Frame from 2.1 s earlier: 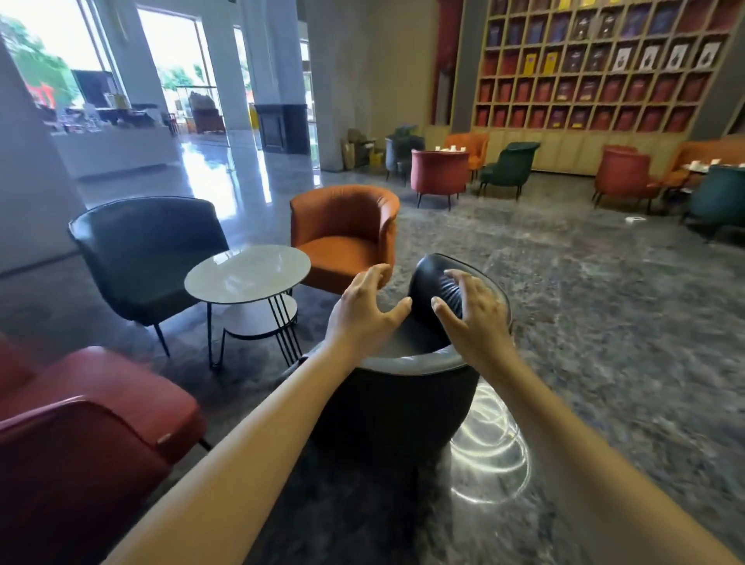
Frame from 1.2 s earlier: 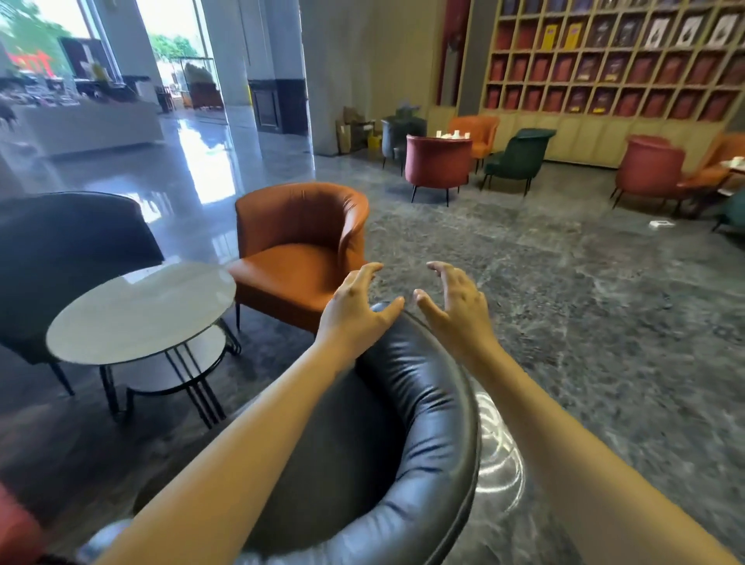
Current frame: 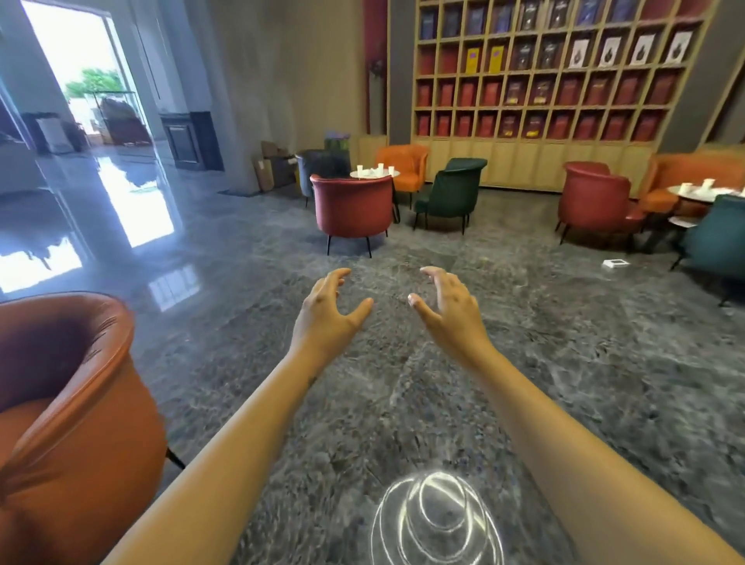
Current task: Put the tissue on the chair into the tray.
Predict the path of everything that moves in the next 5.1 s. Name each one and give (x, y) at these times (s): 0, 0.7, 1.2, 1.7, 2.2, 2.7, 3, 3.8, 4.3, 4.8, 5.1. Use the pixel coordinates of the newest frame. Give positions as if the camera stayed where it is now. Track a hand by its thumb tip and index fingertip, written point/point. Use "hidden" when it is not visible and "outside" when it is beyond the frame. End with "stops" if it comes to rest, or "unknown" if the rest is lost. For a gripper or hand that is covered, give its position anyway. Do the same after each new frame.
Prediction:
left hand: (370, 296)/(349, 266) (398, 176)/(391, 169) (406, 159)/(404, 155) (394, 146)/(392, 145) (403, 140)/(403, 140) (389, 140)/(388, 139) (386, 137)/(384, 136) (369, 146)/(365, 145) (357, 147)/(354, 146) (342, 168)/(338, 167) (338, 189)/(335, 191)
right hand: (409, 291)/(420, 265) (423, 172)/(427, 165) (437, 155)/(438, 153) (429, 145)/(430, 145) (435, 137)/(435, 140) (410, 136)/(410, 137) (407, 133)/(406, 133) (372, 144)/(368, 143) (356, 144)/(352, 144) (339, 169)/(335, 170) (334, 190)/(330, 192)

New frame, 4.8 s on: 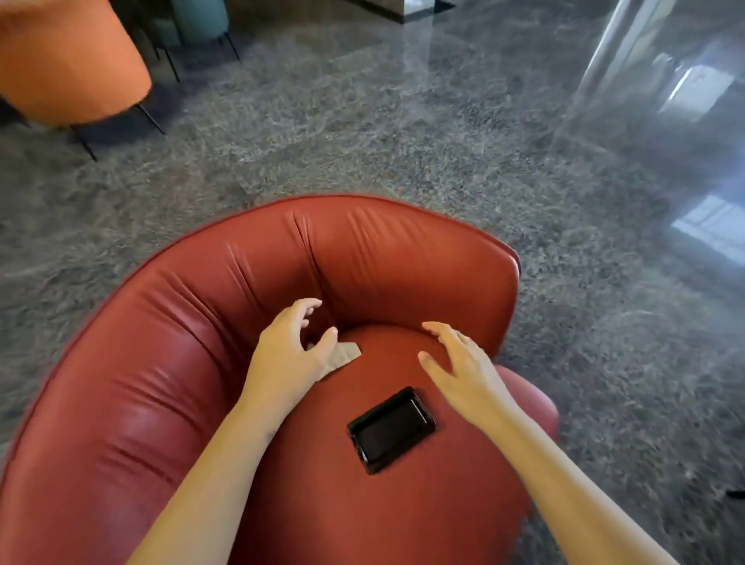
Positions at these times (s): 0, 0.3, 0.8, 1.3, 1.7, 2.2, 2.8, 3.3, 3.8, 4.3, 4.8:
white tissue: (341, 355) (341, 355) (323, 357) (370, 400) (390, 431) (402, 427) outside hidden outside outside outside
black plastic tray: (391, 430) (391, 430) (391, 430) (391, 430) (396, 421) (417, 405) outside hidden outside outside outside
left hand: (330, 327)/(324, 297) (333, 338)/(325, 324) (331, 367)/(311, 350) (355, 401)/(350, 388) (394, 463)/(363, 405) (408, 444)/(382, 380) outside unknown
right hand: (419, 351)/(420, 321) (369, 340)/(370, 318) (329, 374)/(329, 338) (363, 398)/(366, 396) (393, 455)/(395, 426) (426, 438)/(418, 425) outside unknown

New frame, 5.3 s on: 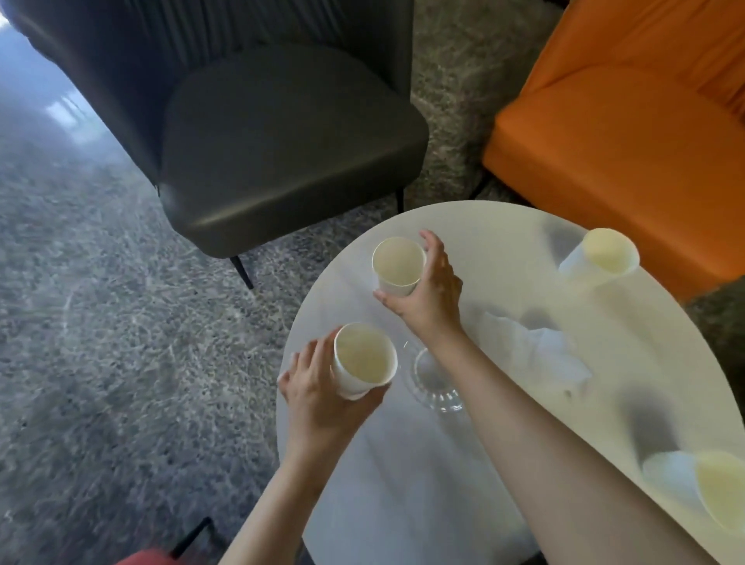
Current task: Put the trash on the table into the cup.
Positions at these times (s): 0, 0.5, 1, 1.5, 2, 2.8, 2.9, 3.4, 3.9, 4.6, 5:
white paper cup: (363, 359) (378, 283) (418, 288) (506, 322) (581, 359) (639, 463) (629, 466) (619, 481) (453, 462) (474, 456) (474, 456)
white paper cup: (398, 266) (376, 317) (414, 300) (499, 328) (571, 365) (629, 466) (622, 468) (615, 484) (453, 468) (466, 453) (466, 453)
white paper cup: (601, 257) (601, 257) (601, 257) (596, 258) (714, 337) (640, 456) (630, 460) (621, 478) (455, 460) (478, 457) (478, 457)
white paper cup: (702, 485) (702, 485) (702, 485) (702, 485) (702, 485) (702, 485) (713, 478) (637, 480) (449, 452) (483, 459) (483, 459)
small twisted white tissue: (532, 450) (532, 450) (532, 450) (532, 450) (532, 450) (532, 450) (532, 450) (532, 450) (532, 450) (572, 413) (583, 406)
large crumpled white tissue: (533, 352) (533, 352) (533, 352) (533, 352) (533, 352) (533, 352) (533, 352) (533, 352) (533, 352) (533, 352) (548, 397)
left hand: (388, 385)/(345, 333) (413, 314)/(364, 259) (456, 318)/(402, 251) (540, 364)/(499, 286) (614, 398)/(569, 312) (651, 496)/(633, 411) (644, 499)/(618, 422) (666, 512)/(606, 437) (484, 468)/(435, 426) (620, 482)/(609, 438) (602, 456)/(580, 404)
right hand: (374, 289)/(420, 230) (355, 319)/(411, 266) (442, 332)/(504, 237) (580, 260)/(627, 226) (683, 346)/outside (681, 509)/(700, 442) (702, 493)/(729, 434) (671, 538)/(639, 437) (603, 456)/(609, 395) (577, 432)/(574, 399) (590, 416)/(585, 398)

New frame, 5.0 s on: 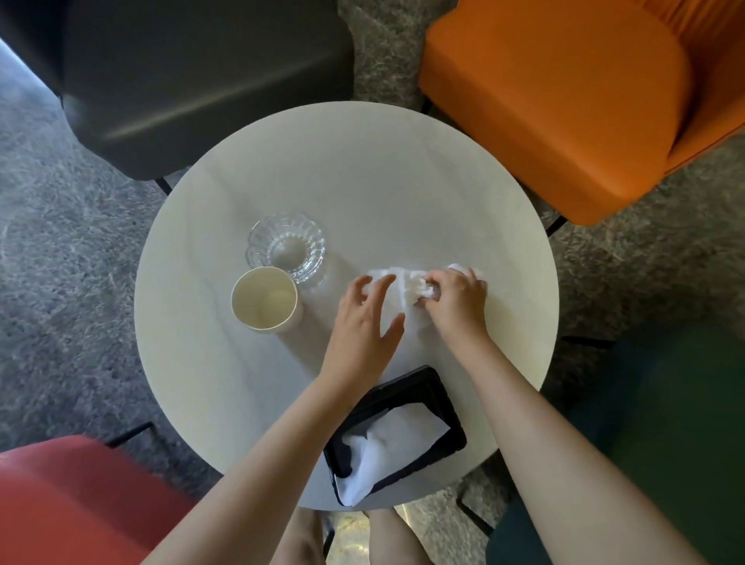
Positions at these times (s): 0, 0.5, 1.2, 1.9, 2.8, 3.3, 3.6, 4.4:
black plastic tray: (393, 433) (393, 433) (393, 433) (393, 433) (393, 433) (393, 433) (389, 423) (426, 388)
white paper cup: (268, 302) (268, 302) (268, 302) (268, 304) (274, 328) (309, 368) (376, 402) (408, 431)
white paper cup: (271, 304) (271, 304) (271, 304) (266, 310) (274, 335) (309, 376) (376, 411) (409, 440)
white paper cup: (267, 299) (267, 299) (267, 299) (270, 300) (275, 324) (309, 362) (376, 395) (407, 424)
white paper cup: (264, 298) (264, 298) (264, 298) (267, 295) (272, 322) (309, 362) (379, 396) (411, 428)
small twisted white tissue: (421, 288) (424, 299) (373, 258) (272, 292) (277, 324) (312, 364) (381, 398) (408, 429)
large crumpled white tissue: (402, 285) (412, 301) (350, 256) (258, 295) (265, 327) (305, 379) (382, 417) (416, 454)
left hand: (402, 313)/(392, 272) (403, 323)/(422, 286) (282, 312)/(263, 257) (288, 320)/(248, 270) (303, 341)/(247, 293) (347, 385)/(279, 324) (413, 425)/(353, 352) (447, 454)/(379, 384)
right hand: (423, 294)/(422, 280) (413, 325)/(419, 285) (364, 256)/(363, 243) (277, 301)/(278, 308) (284, 345)/(275, 313) (360, 463)/(362, 412) (395, 497)/(390, 443) (446, 456)/(421, 425)

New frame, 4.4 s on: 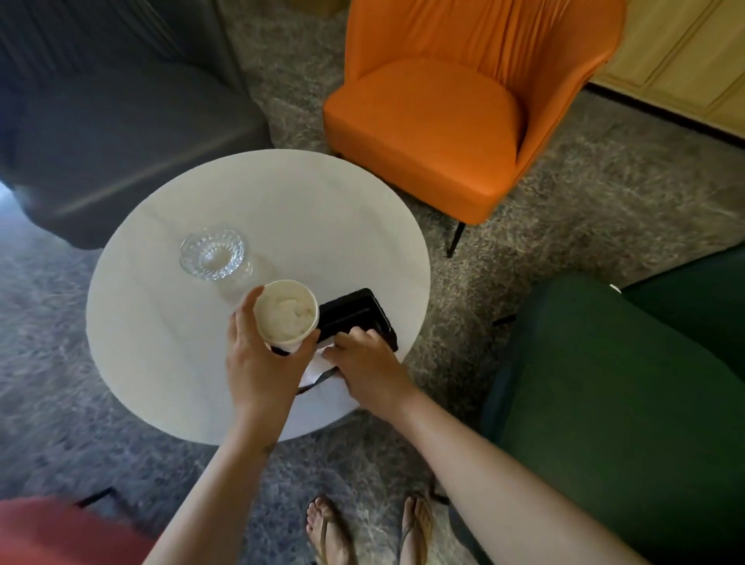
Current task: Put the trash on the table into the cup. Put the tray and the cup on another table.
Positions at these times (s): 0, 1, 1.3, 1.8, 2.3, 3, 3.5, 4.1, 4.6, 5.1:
white tissue: (314, 368) outside hidden hidden hidden hidden hidden hidden hidden hidden
white paper cup: (286, 316) outside hidden hidden hidden hidden hidden hidden hidden hidden
white paper cup: (286, 319) outside hidden hidden hidden hidden hidden hidden hidden hidden
white paper cup: (286, 313) outside hidden hidden hidden hidden hidden hidden hidden hidden
white paper cup: (286, 311) outside hidden hidden hidden hidden hidden hidden hidden hidden
left hand: (319, 330)/(260, 285) outside unknown

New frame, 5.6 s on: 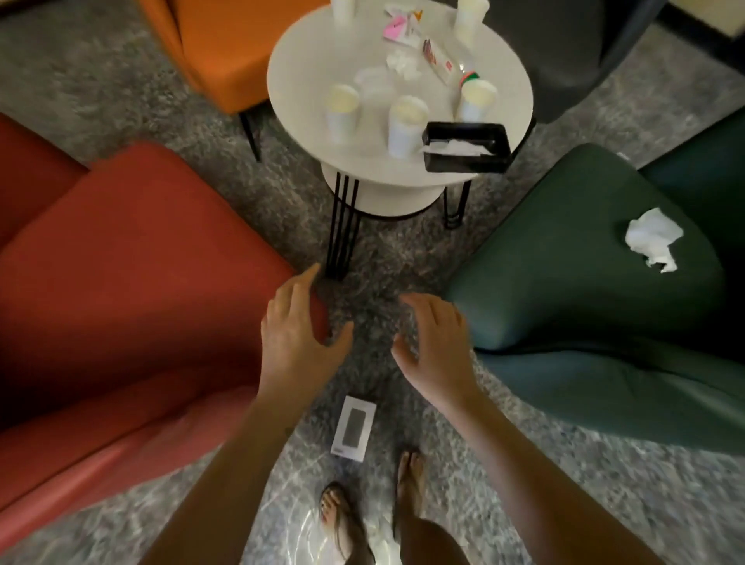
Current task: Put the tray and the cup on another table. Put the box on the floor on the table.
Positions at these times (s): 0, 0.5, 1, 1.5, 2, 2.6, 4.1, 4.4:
white product box with gray picture: (354, 428) (354, 428) (356, 425) (354, 423) (368, 377) (333, 148) (325, 34) (338, 5)
left hand: (348, 323)/(316, 266) (368, 398)/(352, 365) (366, 425)/(333, 407) (372, 435)/(336, 421) (392, 385)/(338, 363) (358, 153)/(305, 153) (344, 73)/(291, 37) outside
right hand: (394, 334)/(401, 299) (385, 380)/(387, 355) (373, 415)/(348, 396) (376, 412)/(359, 396) (418, 355)/(419, 335) (470, 156)/(469, 143) (445, 27)/(450, 20) (484, 0)/outside

